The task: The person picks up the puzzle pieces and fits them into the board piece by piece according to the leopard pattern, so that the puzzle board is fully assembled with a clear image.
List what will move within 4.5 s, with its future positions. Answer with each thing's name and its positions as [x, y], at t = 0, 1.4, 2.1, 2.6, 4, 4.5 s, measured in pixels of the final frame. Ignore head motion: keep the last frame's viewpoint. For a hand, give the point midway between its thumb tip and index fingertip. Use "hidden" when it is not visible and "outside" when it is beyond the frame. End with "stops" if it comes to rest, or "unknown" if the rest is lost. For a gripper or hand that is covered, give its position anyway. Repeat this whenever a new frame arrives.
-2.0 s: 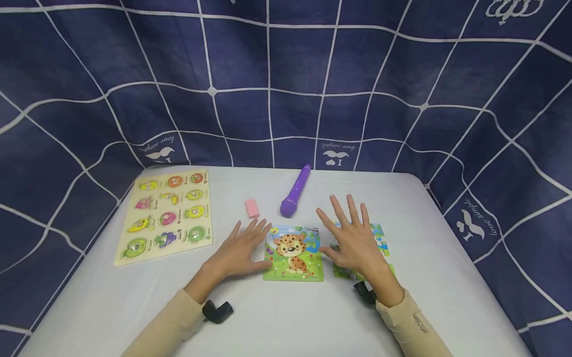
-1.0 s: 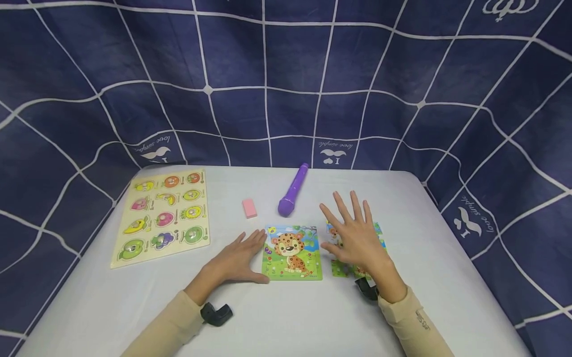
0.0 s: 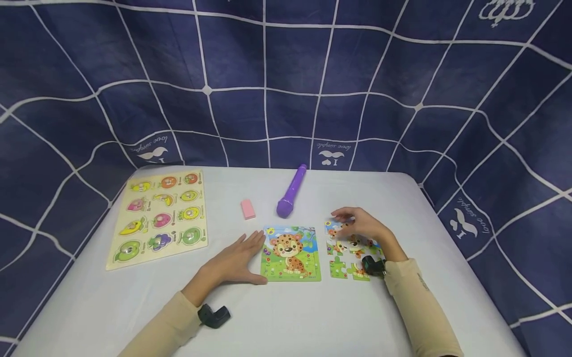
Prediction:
puzzle piece with sky and yellow bird: [333, 227] [334, 231] [334, 229] [330, 229] [274, 236] [274, 236]
right hand: [332, 226] [332, 233] [333, 232] [330, 233] [274, 241] [272, 240]

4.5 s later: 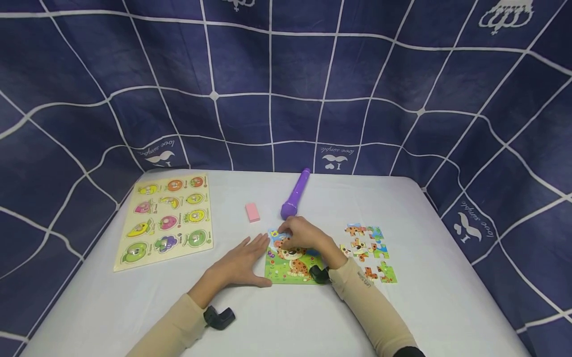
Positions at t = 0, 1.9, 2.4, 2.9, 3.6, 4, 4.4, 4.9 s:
right hand: [276, 242] [303, 239] [334, 237] [350, 235] [358, 234] stops

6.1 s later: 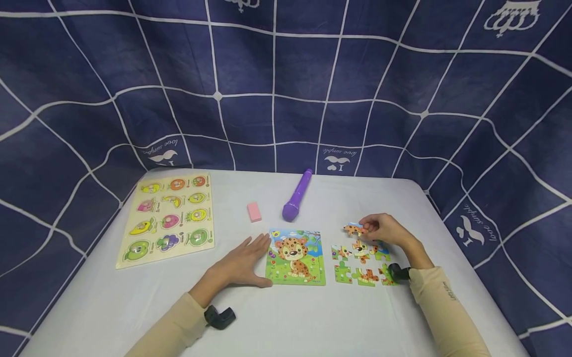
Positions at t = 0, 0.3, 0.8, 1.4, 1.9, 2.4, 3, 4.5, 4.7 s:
puzzle piece with leopard forehead: [354, 230] [352, 230] [338, 231] [305, 237] [296, 239] stops
right hand: [361, 234] [359, 235] [345, 235] [311, 237] [297, 241] stops

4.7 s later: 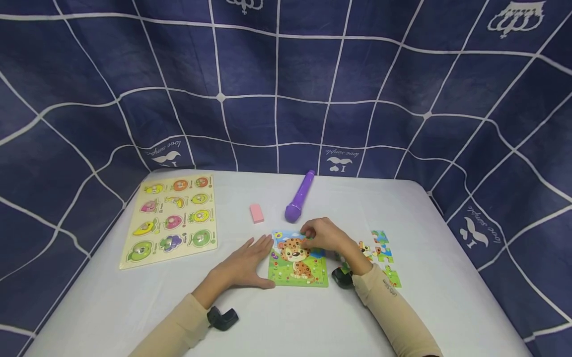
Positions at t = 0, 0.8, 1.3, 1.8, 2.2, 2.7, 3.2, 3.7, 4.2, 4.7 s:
right hand: [298, 244] [302, 247] [319, 244] [344, 243] [365, 242] [382, 242] stops

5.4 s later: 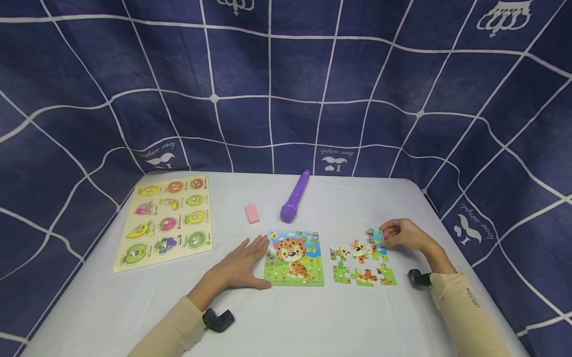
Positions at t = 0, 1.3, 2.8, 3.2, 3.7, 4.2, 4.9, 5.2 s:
puzzle piece with sky and green tree: [375, 235] [354, 237] [311, 239] stops
right hand: [381, 240] [358, 240] [310, 244] stops

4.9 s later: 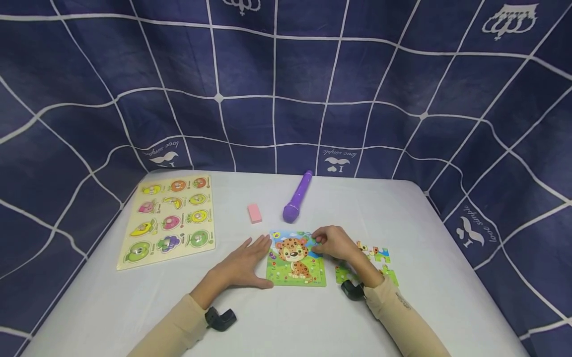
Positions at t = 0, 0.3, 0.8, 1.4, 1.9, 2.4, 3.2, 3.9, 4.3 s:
right hand: [309, 247] [311, 245] [312, 247] [325, 246] [337, 251] [342, 253] [344, 258] stops

